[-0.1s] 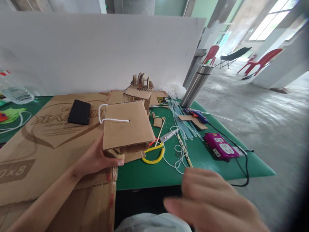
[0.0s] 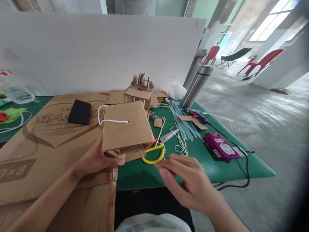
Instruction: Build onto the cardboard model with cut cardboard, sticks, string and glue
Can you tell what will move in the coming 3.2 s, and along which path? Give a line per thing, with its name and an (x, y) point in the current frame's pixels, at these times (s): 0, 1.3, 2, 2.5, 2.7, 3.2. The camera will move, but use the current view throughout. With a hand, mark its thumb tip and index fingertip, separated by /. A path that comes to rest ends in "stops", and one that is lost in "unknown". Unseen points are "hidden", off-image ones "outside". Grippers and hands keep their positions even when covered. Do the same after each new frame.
scissors with red and yellow handles: (158, 145) (158, 145) (159, 142) (165, 141) stops
left hand: (121, 158)/(122, 147) (123, 159)/(122, 143) (121, 157)/(121, 138) (122, 154)/(117, 126) stops
right hand: (163, 172)/(153, 176) (159, 149)/(151, 149) (150, 159)/(151, 144) (160, 154)/(159, 144) (160, 151)/(157, 145) (145, 135)/(147, 115)

